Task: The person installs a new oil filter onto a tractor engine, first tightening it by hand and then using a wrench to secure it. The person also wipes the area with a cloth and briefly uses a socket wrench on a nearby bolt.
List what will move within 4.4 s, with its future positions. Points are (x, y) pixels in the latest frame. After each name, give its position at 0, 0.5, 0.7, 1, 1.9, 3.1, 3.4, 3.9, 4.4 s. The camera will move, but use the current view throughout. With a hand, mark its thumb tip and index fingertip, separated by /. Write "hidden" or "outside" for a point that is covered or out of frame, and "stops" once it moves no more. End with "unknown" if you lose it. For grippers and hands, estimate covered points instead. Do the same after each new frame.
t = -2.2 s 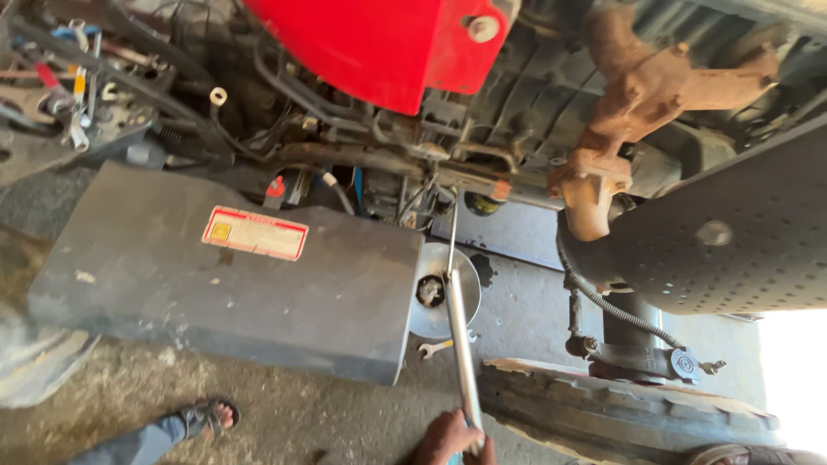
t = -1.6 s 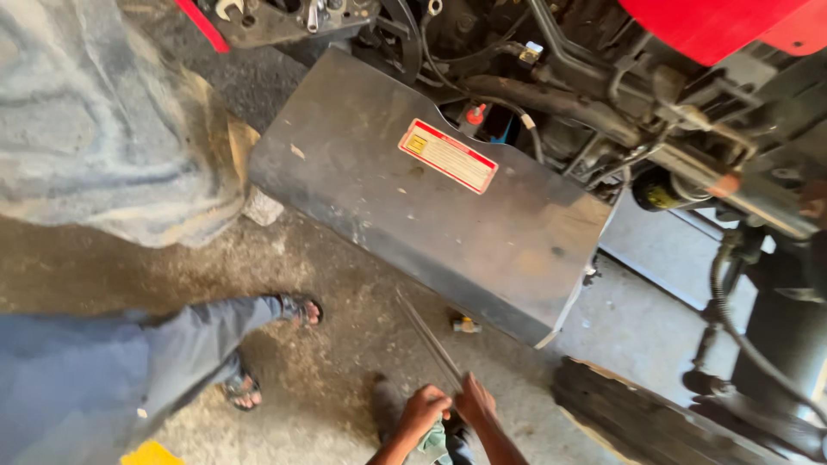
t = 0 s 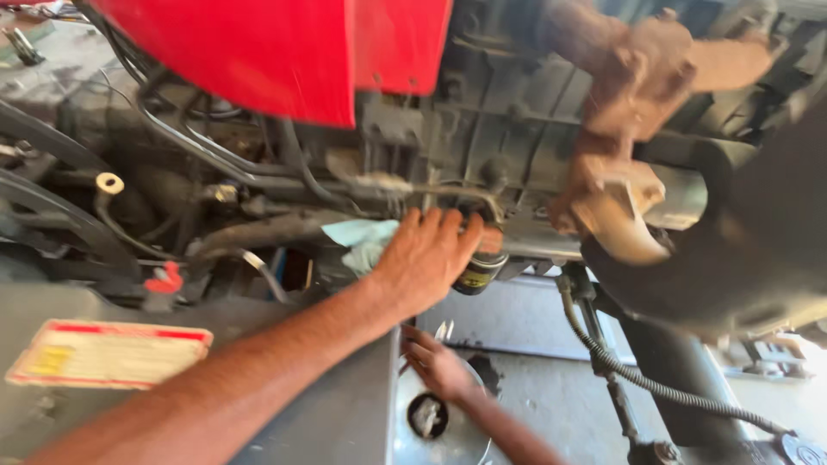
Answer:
silver ring wrench: (439, 336) (434, 434) (454, 430) (478, 422) (527, 365) (568, 447) (535, 371) outside (476, 446)
light blue cloth: (362, 242) (371, 252) (374, 256) (380, 264) (373, 264) (404, 274) (407, 282) (391, 276) (389, 269)
right hand: (409, 360)/(403, 349) (446, 413)/(443, 410) (438, 448)/(435, 434) (450, 411)/(447, 404) (481, 293)/(478, 292) (512, 323)/(506, 333) (479, 294)/(479, 295) (461, 350)/(458, 352) (460, 351)/(458, 317)

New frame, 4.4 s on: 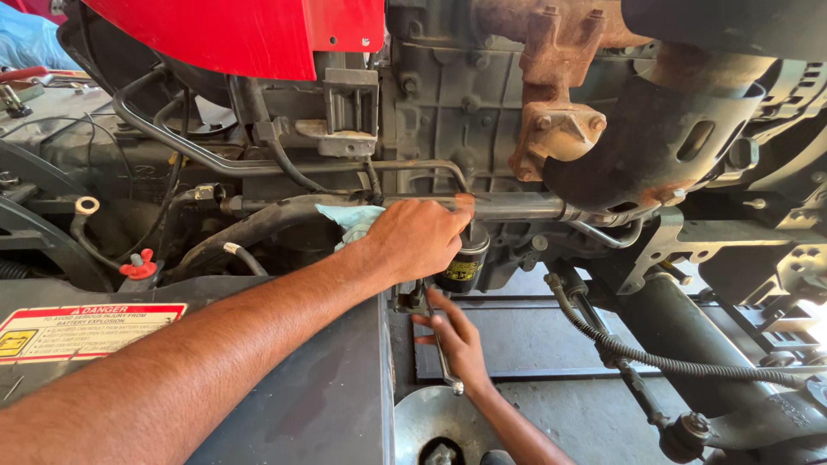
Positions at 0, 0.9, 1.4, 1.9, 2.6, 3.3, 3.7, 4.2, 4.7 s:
silver ring wrench: (439, 341) (459, 333) (461, 312) (440, 353) (439, 353) (434, 350) (442, 347) (431, 339) (454, 320)
light blue cloth: (350, 222) (325, 180) (324, 181) (326, 190) (336, 208) stops
left hand: (453, 237)/(456, 220) (419, 220)/(426, 205) (416, 233)/(447, 196) (413, 233)/(449, 189) (419, 219)/(428, 194) stops
right hand: (436, 322)/(432, 293) (437, 293)/(436, 289) (432, 290)/(430, 274) (430, 327)/(434, 291) (430, 319)/(438, 281) (425, 323)/(430, 295) (429, 316)/(430, 291) (424, 323)/(430, 281) (433, 293)/(431, 300)

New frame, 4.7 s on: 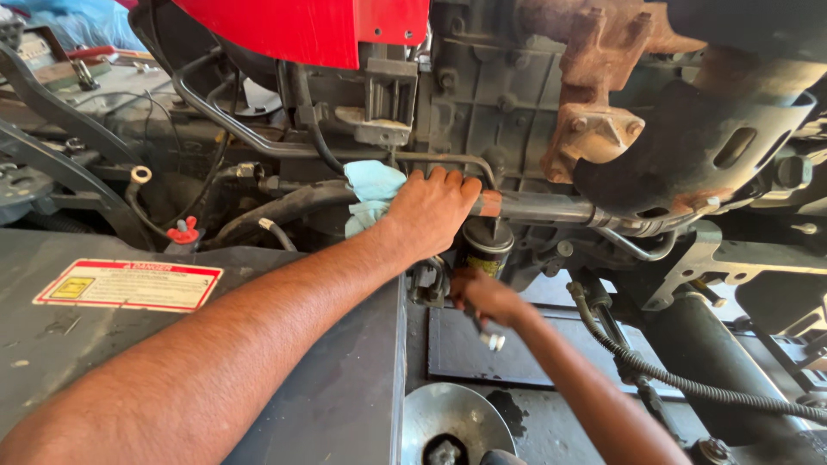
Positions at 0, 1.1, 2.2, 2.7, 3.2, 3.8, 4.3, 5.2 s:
silver ring wrench: (477, 319) (482, 306) (480, 314) (476, 335) (466, 308) (462, 347) (464, 322) (448, 337)
right hand: (458, 290)/(456, 297) (458, 278)/(463, 292) (464, 281)/(454, 284) (457, 288)/(455, 256) (448, 272)/(439, 262) (451, 298)/(455, 258) (447, 280)/(439, 258) (445, 299)/(446, 258)

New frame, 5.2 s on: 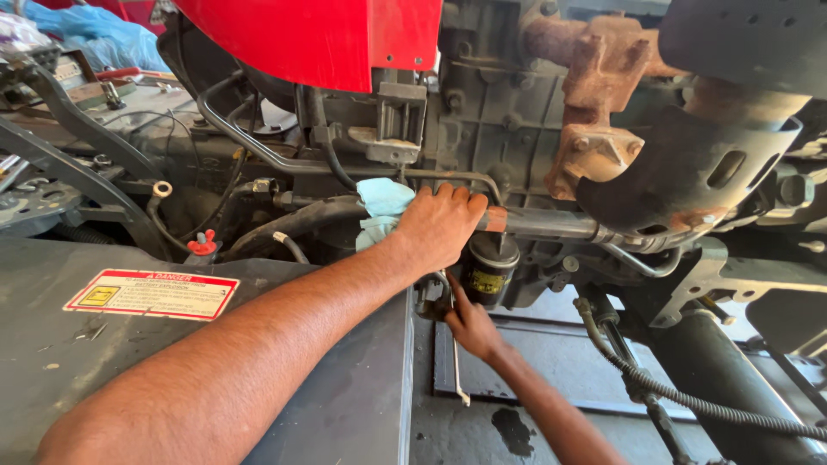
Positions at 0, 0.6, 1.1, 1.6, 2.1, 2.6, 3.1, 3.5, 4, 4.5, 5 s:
silver ring wrench: (455, 349) (470, 303) (461, 359) (466, 353) (478, 324) (464, 349) (477, 343) (466, 353) (466, 352) (473, 337) (464, 348)
right hand: (452, 311)/(453, 270) (449, 271)/(447, 283) (456, 306)/(459, 270) (456, 302)/(451, 272) (456, 289)/(451, 285) (458, 311)/(462, 269) (457, 289)/(450, 273) (457, 302)/(459, 271) (453, 300)/(451, 268) (457, 297)/(451, 274) (458, 308)/(462, 266)

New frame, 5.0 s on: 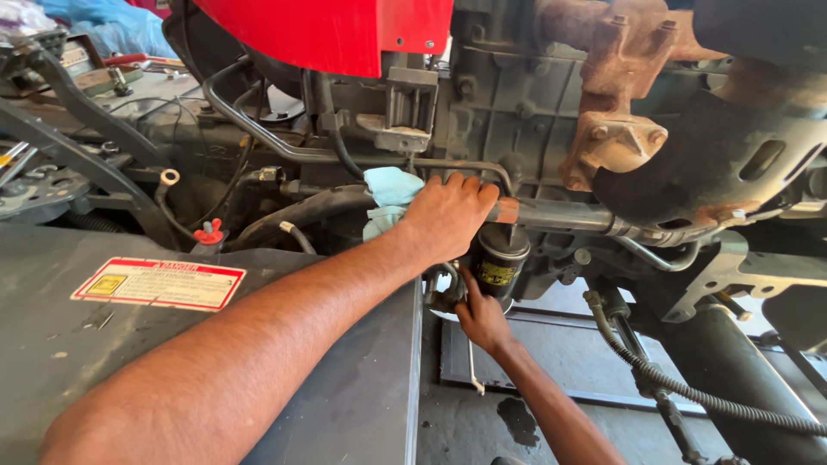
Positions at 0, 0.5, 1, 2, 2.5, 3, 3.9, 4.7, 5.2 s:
silver ring wrench: (469, 344) (483, 329) (478, 339) (481, 323) (470, 347) (469, 349) (467, 354) (469, 347) (466, 343)
right hand: (464, 304)/(468, 261) (461, 283)/(456, 265) (462, 292)/(456, 268) (458, 282)/(451, 264) (461, 297)/(465, 261) (464, 312)/(466, 269) (462, 299)/(467, 263) (463, 298)/(464, 265) (460, 309)/(464, 267)

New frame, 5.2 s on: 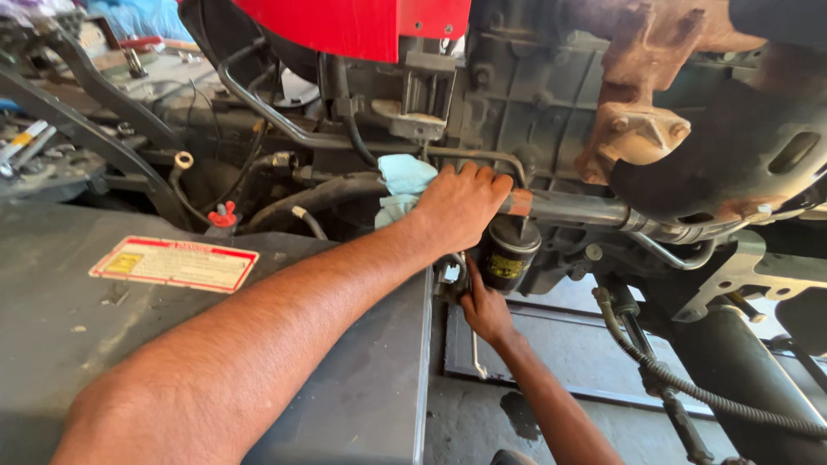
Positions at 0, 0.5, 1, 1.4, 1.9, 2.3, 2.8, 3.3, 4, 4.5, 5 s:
silver ring wrench: (473, 329) (491, 311) (477, 337) (489, 313) (478, 334) (472, 326) (491, 305) (476, 345) (478, 339) (473, 329) (489, 309)
right hand: (468, 296)/(473, 253) (475, 272)/(466, 254) (471, 293)/(480, 252) (471, 271)/(463, 247) (469, 283)/(472, 252) (470, 293)/(473, 251) (476, 271)/(465, 256) (472, 290)/(476, 253) (472, 288)/(479, 250) (468, 286)/(472, 249) (473, 266)/(464, 251)

